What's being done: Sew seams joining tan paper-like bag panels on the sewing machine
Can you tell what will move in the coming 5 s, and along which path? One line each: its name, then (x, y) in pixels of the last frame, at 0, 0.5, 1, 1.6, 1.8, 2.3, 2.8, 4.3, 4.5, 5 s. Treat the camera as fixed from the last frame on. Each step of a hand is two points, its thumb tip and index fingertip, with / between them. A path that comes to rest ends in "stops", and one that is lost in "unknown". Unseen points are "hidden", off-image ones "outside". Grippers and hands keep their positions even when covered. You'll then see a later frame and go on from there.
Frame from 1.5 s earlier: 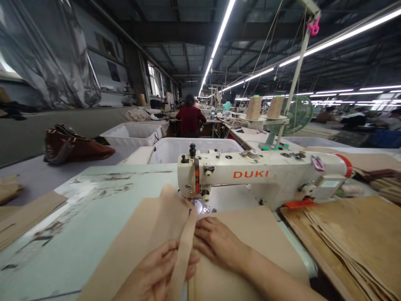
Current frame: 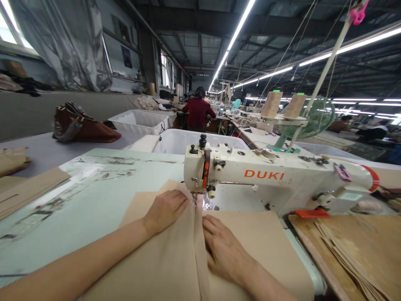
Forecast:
tan rectangular panel with zipper: (254, 253) (254, 254) (248, 249) (243, 240) (245, 242) (245, 240) (247, 242) (243, 239) (243, 238) (239, 235)
tan notched panel with slit: (160, 251) (155, 251) (150, 258) (140, 258) (141, 253) (146, 251) (147, 251) (146, 243) stops
left hand: (188, 199)/(188, 201) (165, 215)/(171, 209) (130, 258)/(123, 226) (118, 266)/(139, 237) (133, 253)/(157, 237) (146, 234)/(152, 240) (152, 233)/(154, 245) (175, 227)/(177, 233) (172, 231)/(175, 234) (171, 244)/(182, 221)
right hand: (200, 244)/(195, 241) (200, 245)/(196, 243) (200, 245)/(190, 235) (198, 229)/(190, 216) (198, 229)/(188, 215) (198, 229)/(188, 214) (198, 229)/(188, 214) (199, 223)/(192, 212) (203, 220)/(194, 216) (191, 231)/(178, 233)

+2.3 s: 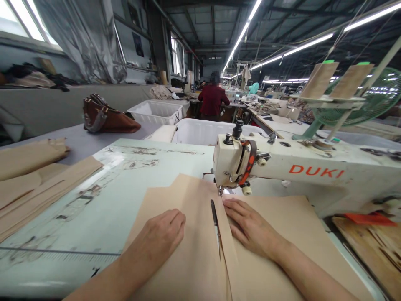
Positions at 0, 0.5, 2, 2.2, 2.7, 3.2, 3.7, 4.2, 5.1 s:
tan rectangular panel with zipper: (282, 242) (283, 244) (277, 240) (279, 239) (275, 236) (274, 238) (277, 239) (282, 245) (282, 245)
tan notched panel with slit: (179, 242) (180, 243) (178, 235) (179, 233) (178, 233) (177, 234) (177, 238) (177, 237) hidden
left hand: (176, 226)/(183, 231) (182, 226)/(185, 237) (205, 221)/(207, 227) (202, 225)/(206, 228) (202, 238)/(210, 215) (203, 243)/(207, 212) (205, 247)/(205, 213) (198, 236)/(206, 214) unknown
right hand: (229, 225)/(217, 209) (229, 225)/(217, 209) (229, 219)/(221, 207) (234, 217)/(224, 211) (222, 227)/(209, 228) (219, 227)/(205, 232) (206, 223)/(210, 228) unknown

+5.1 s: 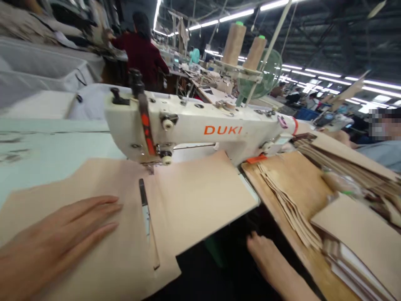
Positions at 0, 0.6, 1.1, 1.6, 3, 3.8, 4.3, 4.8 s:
tan rectangular panel with zipper: (197, 196) (197, 196) (197, 196) (208, 191) hidden (210, 196) stops
tan notched panel with slit: hidden hidden (80, 246) (90, 223) (115, 227) (112, 224) (109, 226) (108, 221)
right hand: (238, 273)/(236, 272) (253, 236)/(239, 242) (210, 224)/(205, 232) (161, 195)/(153, 184) unknown

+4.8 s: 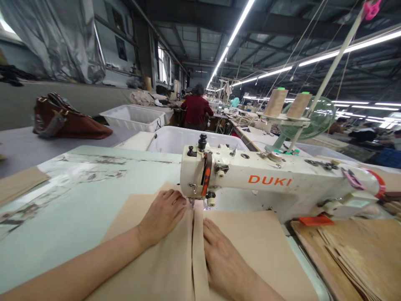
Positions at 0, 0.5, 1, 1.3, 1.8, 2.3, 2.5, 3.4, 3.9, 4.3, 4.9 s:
tan rectangular panel with zipper: (251, 253) (250, 263) (249, 266) (249, 265) (249, 259) (243, 253) (242, 251) (244, 235) (247, 242) (252, 259) (260, 271)
tan notched panel with slit: (154, 247) (146, 254) (141, 267) (141, 265) (145, 258) (144, 247) (143, 246) (149, 231) (148, 237) (147, 255) (134, 294)
left hand: (186, 207)/(187, 206) (181, 231)/(186, 210) (178, 244)/(188, 222) (181, 242)/(191, 223) (188, 255)/(195, 222) (186, 257)/(194, 223) (185, 258)/(193, 223) (186, 243)/(195, 214) (188, 246)/(196, 215) (189, 243)/(195, 215) outside
right hand: (201, 263)/(186, 236) (192, 258)/(185, 236) (196, 254)/(185, 235) (197, 255)/(185, 235) (209, 232)/(199, 225) (199, 237)/(191, 220) (200, 237)/(190, 219) (202, 223)/(192, 211) (203, 225)/(193, 213) (204, 227)/(194, 213) outside

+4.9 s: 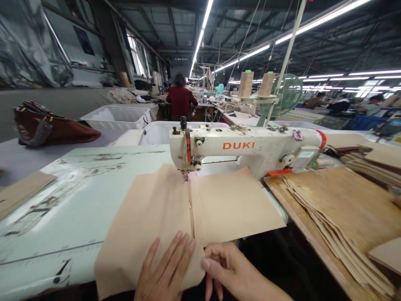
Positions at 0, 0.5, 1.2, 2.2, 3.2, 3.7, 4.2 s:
tan rectangular panel with zipper: (233, 201) (232, 202) (228, 204) (230, 198) (227, 192) (227, 185) (223, 181)
tan notched panel with slit: (150, 224) (144, 218) (140, 221) (151, 222) (152, 203) (155, 192) (156, 190)
left hand: (180, 269)/(196, 245) (169, 227)/(178, 222) (169, 233)/(181, 219) (165, 273)/(190, 248) unknown
right hand: (202, 255)/(200, 272) (198, 255)/(185, 245) (194, 247)/(185, 246) (202, 254)/(195, 259) (189, 210)/(183, 201) (191, 196)/(182, 190) (191, 183)/(189, 181)

